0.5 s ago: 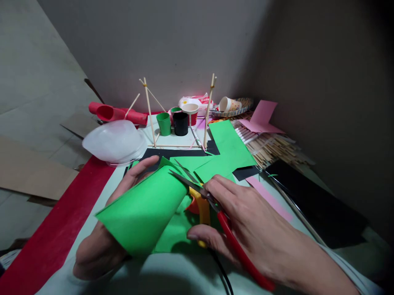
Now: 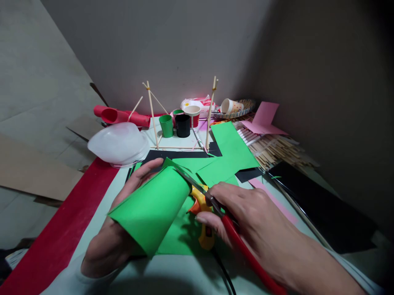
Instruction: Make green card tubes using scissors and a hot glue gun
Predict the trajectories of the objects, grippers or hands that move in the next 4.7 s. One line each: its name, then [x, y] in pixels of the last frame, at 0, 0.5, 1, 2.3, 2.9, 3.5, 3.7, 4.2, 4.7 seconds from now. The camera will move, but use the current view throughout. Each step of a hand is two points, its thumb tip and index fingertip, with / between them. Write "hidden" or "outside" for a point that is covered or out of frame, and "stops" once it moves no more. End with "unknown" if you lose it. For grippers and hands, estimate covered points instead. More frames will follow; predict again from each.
green card tube: [147, 211] [148, 210] [149, 210] [158, 217] [149, 215] [150, 224] [149, 225] [151, 225] [167, 233]
red-handled scissors: [224, 217] [224, 214] [232, 204] [228, 215] [225, 215] [226, 217] [226, 216] [224, 215] [224, 218]
right hand: [199, 212]/[213, 219] [201, 211]/[213, 221] [202, 206]/[228, 210] [207, 211]/[226, 223] [210, 209]/[219, 217] [207, 214]/[219, 219] [210, 211]/[220, 220] [200, 221]/[214, 214] [199, 223]/[214, 212]

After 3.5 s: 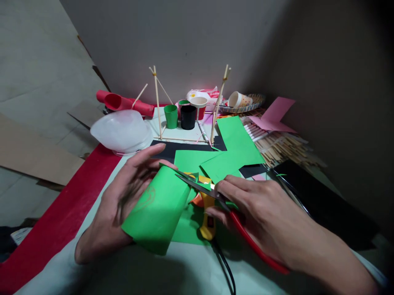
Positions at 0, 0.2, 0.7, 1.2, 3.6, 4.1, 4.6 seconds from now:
green card tube: [157, 211] [157, 211] [158, 211] [174, 221] [136, 199] stops
red-handled scissors: [230, 210] [231, 209] [228, 207] [229, 210] [213, 203] outside outside
left hand: [166, 208]/[159, 150] [165, 205]/[163, 149] [157, 190]/[164, 149] [169, 190]/[174, 159] [101, 199]/[95, 188] outside/[162, 264] outside
right hand: [211, 205]/[222, 210] [215, 203]/[224, 212] [204, 212]/[218, 206] [203, 213]/[218, 204] [215, 205]/[207, 177] outside/[189, 274] outside

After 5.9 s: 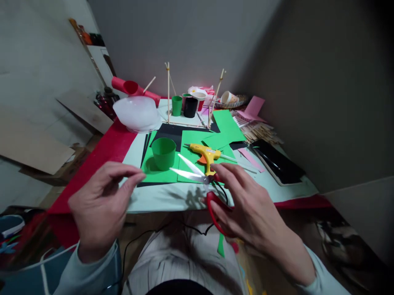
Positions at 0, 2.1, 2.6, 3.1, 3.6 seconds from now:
green card tube: [164, 153] [194, 146] [194, 148] [195, 152] [185, 152]
red-handled scissors: [211, 188] [229, 130] [226, 132] [226, 132] [230, 131]
right hand: [213, 193]/[210, 168] [216, 130]/[223, 125] [217, 133]/[222, 124] [217, 135]/[223, 124] [218, 129]/[219, 123]

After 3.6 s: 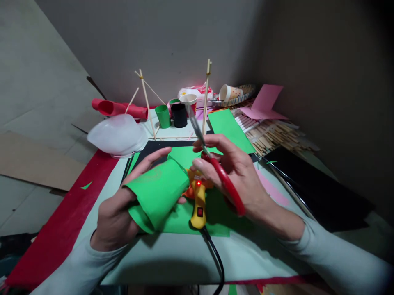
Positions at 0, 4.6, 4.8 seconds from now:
green card tube: [157, 193] hidden [134, 188]
red-handled scissors: [213, 162] [199, 187] [200, 186]
right hand: [192, 163]/[195, 150] [185, 193]/[196, 198] [190, 192]/[199, 198]

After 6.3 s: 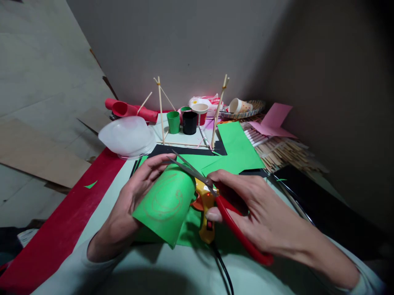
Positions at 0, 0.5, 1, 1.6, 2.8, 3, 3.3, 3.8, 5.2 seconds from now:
green card tube: [165, 202] [158, 207] [156, 205] [161, 209] [151, 222] [149, 217] [155, 218] [156, 216] [164, 228]
red-handled scissors: [219, 198] [217, 202] [217, 202] [219, 202] [224, 208] stops
left hand: [170, 186]/[174, 158] [162, 189]/[167, 153] [163, 188]/[165, 148] [169, 202]/[165, 148] [145, 184]/[150, 149] [145, 175]/[146, 147] [149, 181]/[155, 150] [156, 189]/[158, 149] [152, 205]/[161, 154]
right hand: [200, 210]/[212, 201] [202, 212]/[211, 208] [202, 214]/[212, 209] [205, 212]/[213, 207] [202, 220]/[215, 213] [201, 218]/[216, 213] [200, 218]/[212, 209] [204, 214]/[217, 214] [201, 229]/[213, 211]

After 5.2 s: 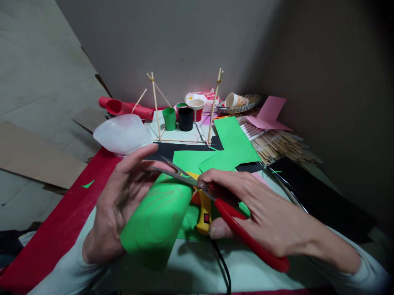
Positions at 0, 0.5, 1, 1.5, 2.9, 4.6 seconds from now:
green card tube: [157, 220] [153, 218] [149, 212] [152, 211] [136, 198] [125, 276]
red-handled scissors: [217, 200] [217, 200] [218, 200] [218, 200] [231, 165] outside
left hand: [144, 198]/[153, 148] [154, 200]/[149, 144] [149, 187]/[147, 141] [145, 180]/[149, 142] [130, 195]/[133, 167] [160, 274]/[147, 230]
right hand: [196, 221]/[208, 204] [196, 222]/[207, 201] [197, 215]/[209, 203] [197, 216]/[208, 206] [208, 166]/[222, 170] outside/[171, 272]

